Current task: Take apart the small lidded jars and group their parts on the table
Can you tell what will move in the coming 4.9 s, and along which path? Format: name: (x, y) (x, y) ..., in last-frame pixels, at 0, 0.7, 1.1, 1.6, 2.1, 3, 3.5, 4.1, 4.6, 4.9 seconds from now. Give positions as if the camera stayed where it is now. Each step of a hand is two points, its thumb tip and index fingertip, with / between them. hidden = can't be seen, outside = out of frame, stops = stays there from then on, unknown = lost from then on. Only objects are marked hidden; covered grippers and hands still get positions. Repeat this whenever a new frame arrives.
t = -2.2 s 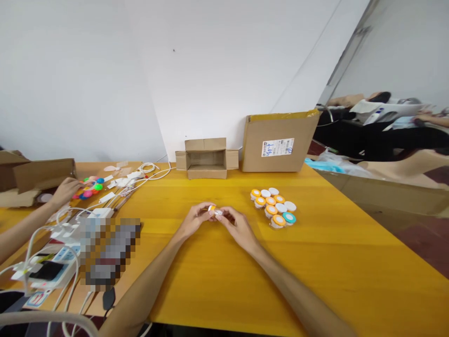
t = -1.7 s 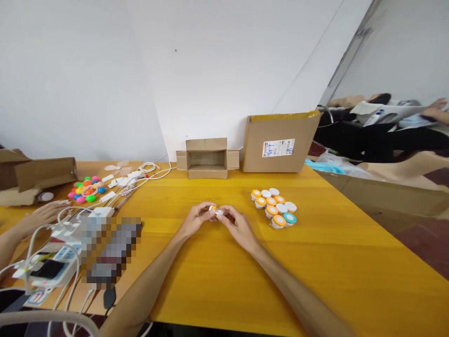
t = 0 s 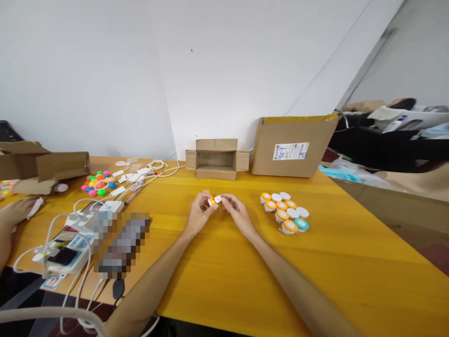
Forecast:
orange ring lid: (213, 201) (218, 211) stops
small white printed piece: (218, 198) (224, 211) (223, 211) (224, 212) (224, 214) (222, 211) (222, 212) (223, 213) (224, 213) (226, 208)
left hand: (220, 205)/(212, 201) (220, 217)/(223, 209) (222, 217)/(224, 210) (224, 218)/(224, 211) (223, 219)/(223, 212) (222, 217)/(221, 210) stops
right hand: (221, 201)/(218, 200) (218, 211)/(220, 211) (218, 212)/(220, 212) (218, 212)/(220, 212) (217, 213)/(221, 213) (216, 211)/(218, 210) (219, 212)/(219, 213) (222, 216)/(220, 215) (221, 216)/(222, 215) (222, 211)/(223, 210)

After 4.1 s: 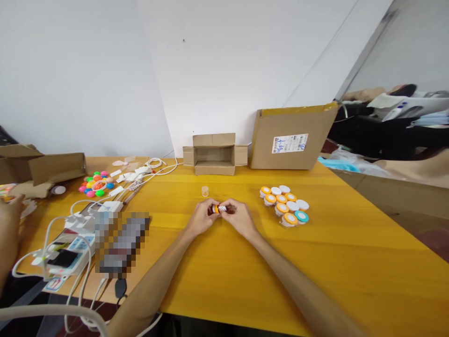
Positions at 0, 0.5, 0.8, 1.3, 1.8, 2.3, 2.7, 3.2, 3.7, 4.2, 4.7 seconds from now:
small clear plastic cup: (205, 192) (205, 192) (205, 192) (205, 192) (205, 192) (198, 188) (195, 189) (195, 189) (198, 188) (198, 188) (205, 188)
orange ring lid: (216, 209) (215, 209) (216, 209) (207, 205) hidden hidden hidden hidden hidden hidden hidden
small white printed piece: (222, 209) (223, 208) (225, 204) stops
left hand: (219, 214)/(221, 209) (222, 216)/(222, 209) (219, 215)/(219, 208) (206, 209)/(208, 203) (210, 207)/(211, 194) (198, 200)/(205, 191) (186, 205)/(199, 192) (192, 204)/(199, 194) (198, 202)/(206, 192) (201, 201)/(204, 192) (206, 202)/(210, 195)
right hand: (221, 212)/(219, 211) (220, 212)/(221, 211) (222, 207)/(222, 206) (223, 203)/(221, 198) stops

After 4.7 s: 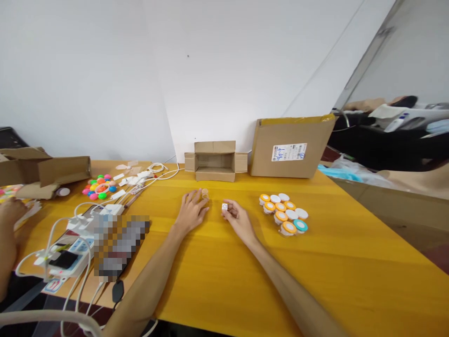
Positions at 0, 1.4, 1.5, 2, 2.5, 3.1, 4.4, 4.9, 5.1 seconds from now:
small white printed piece: hidden hidden hidden hidden hidden (216, 208) (205, 201) stops
left hand: (205, 208)/(210, 201) (219, 209)/(218, 210) (219, 209)/(219, 210) (218, 211)/(220, 209) (218, 212)/(219, 209) (219, 214)/(219, 207) (204, 207)/(210, 203) (217, 211)/(219, 209) (217, 212)/(220, 209)
right hand: (221, 210)/(221, 203) (217, 209)/(215, 220) (217, 209)/(216, 221) (217, 209)/(218, 221) (218, 209)/(218, 222) (219, 208)/(220, 223) (217, 212)/(216, 213) stops

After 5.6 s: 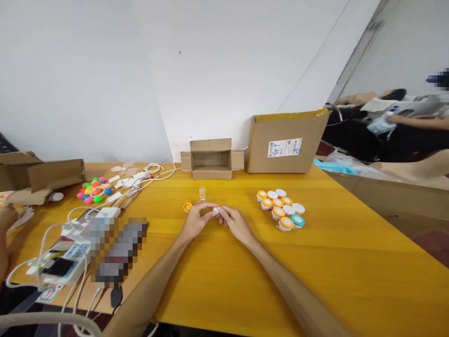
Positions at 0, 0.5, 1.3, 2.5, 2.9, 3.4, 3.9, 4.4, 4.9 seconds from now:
small white printed piece: (217, 211) (218, 209) (215, 210) (214, 199) stops
small white printed piece: (215, 210) (216, 208) (208, 206) (207, 204) (206, 203) (207, 201) stops
left hand: (217, 211)/(220, 207) (217, 211)/(220, 206) (207, 209)/(212, 206) (200, 209)/(207, 203) (200, 209)/(207, 205) (200, 208)/(205, 203) (200, 207)/(198, 197) (203, 208)/(204, 198) (192, 212)/(197, 203)
right hand: (216, 207)/(216, 219) (219, 205)/(219, 219) (215, 209)/(216, 217) (214, 216)/(206, 208) (214, 217)/(207, 213) (211, 218)/(206, 212) (206, 222)/(202, 211) (206, 224)/(201, 212) (206, 225)/(199, 216)

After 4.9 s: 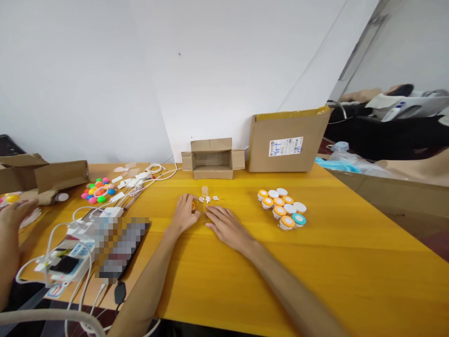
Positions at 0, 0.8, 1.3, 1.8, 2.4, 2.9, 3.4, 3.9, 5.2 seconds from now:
orange ring lid: (193, 208) (207, 212) (210, 212) (211, 212) (211, 213) (216, 205) (221, 207) stops
left hand: (193, 211)/(198, 202) (208, 216)/(215, 210) (212, 217)/(217, 207) (214, 217)/(216, 207) (216, 218)/(218, 208) (212, 217)/(217, 207) (209, 218)/(215, 207) (214, 218)/(218, 207) (216, 220)/(217, 213)
right hand: (207, 224)/(201, 215) (215, 219)/(209, 214) (216, 217)/(208, 218) (216, 216)/(210, 219) (217, 215)/(211, 220) (221, 208)/(215, 211) (223, 212)/(220, 212) (218, 215)/(211, 216) (220, 216)/(210, 218)

